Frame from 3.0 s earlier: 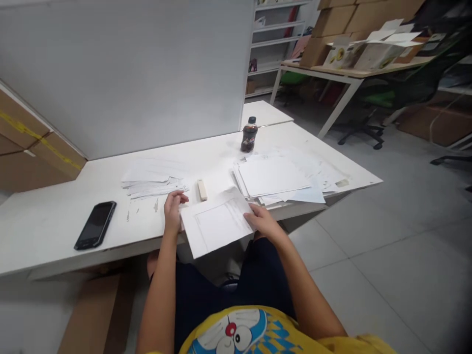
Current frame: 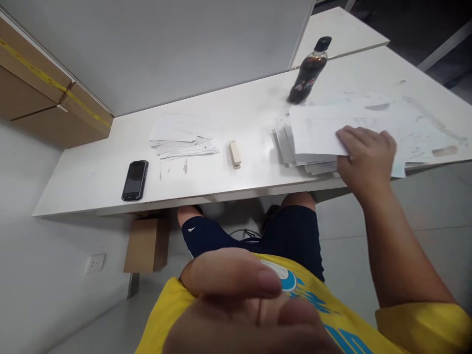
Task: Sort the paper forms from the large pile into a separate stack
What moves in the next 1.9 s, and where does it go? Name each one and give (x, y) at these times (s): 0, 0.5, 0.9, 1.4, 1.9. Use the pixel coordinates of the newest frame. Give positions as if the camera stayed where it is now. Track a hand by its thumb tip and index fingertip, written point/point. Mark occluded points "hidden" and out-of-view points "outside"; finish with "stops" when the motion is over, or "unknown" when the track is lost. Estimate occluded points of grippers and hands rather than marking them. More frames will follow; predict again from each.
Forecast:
paper form with outlined box: (343, 133) (328, 136) stops
paper form with faint long lines: hidden hidden (184, 139) (187, 127) (197, 169)
right hand: (336, 152)/(336, 133) (209, 148)/(209, 130) (187, 139)/(193, 129) (200, 126)/(196, 129) (209, 186)/(195, 171)

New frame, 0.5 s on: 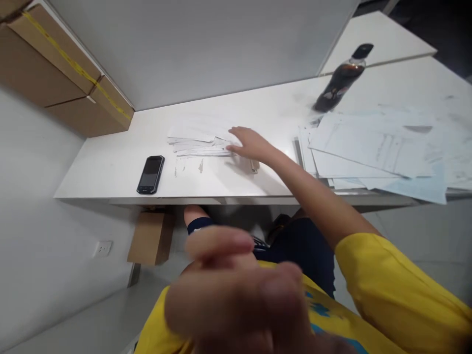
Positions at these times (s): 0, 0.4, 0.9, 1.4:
paper form with faint long lines: hidden (203, 136) (209, 124) (218, 167)
right hand: (230, 147)/(232, 129) (207, 136)/(214, 127) (224, 124)/(219, 127) (228, 186)/(215, 170)

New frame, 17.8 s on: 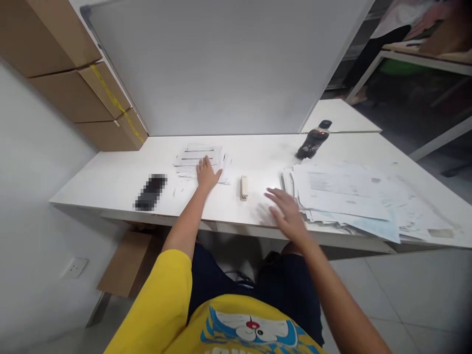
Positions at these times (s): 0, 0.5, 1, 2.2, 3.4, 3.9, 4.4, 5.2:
paper forms with dark lines and table: (199, 157) (216, 164) (227, 172) (243, 169) (261, 208) (279, 215) (277, 217) (275, 211)
small cream stapler: (243, 187) (243, 187) (243, 187) (243, 187) (243, 187) (248, 181) (255, 182) (251, 182)
left hand: (221, 170)/(208, 157) (218, 176)/(225, 167) (228, 179)/(234, 164) (237, 187)/(249, 178) (229, 201)/(225, 190) (252, 196)/(254, 184) (248, 193)/(254, 184) (247, 197)/(255, 193)
right hand: (271, 207)/(264, 194) (251, 202)/(251, 190) (243, 170)/(243, 164) (255, 166)/(250, 160) (289, 215)/(285, 203) (306, 222)/(302, 213) stops

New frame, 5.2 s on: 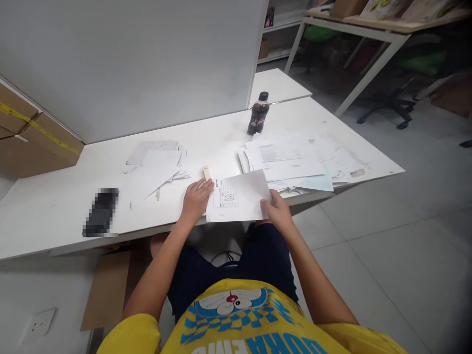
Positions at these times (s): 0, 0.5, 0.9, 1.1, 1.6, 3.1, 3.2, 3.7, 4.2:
paper forms with dark lines and table: (237, 197) (277, 158) (282, 161) stops
paper forms with dense text: hidden hidden (159, 170) (164, 173) (180, 199) (197, 220) (191, 220) (188, 214) (194, 204)
paper sheet with ID photo: hidden hidden hidden hidden hidden hidden (212, 220) (206, 228) (207, 224)
left hand: (209, 191)/(216, 185) (210, 193)/(214, 183) (169, 184)/(161, 170) (162, 184)/(165, 178) (163, 209)/(158, 206) (180, 228)/(184, 221) (174, 228)/(183, 218) (183, 231)/(183, 224) (181, 234)/(187, 221)
right hand: (263, 200)/(259, 193) (299, 155)/(298, 150) (265, 191)/(261, 180) (242, 218)/(234, 212) (220, 222)/(215, 210) unknown

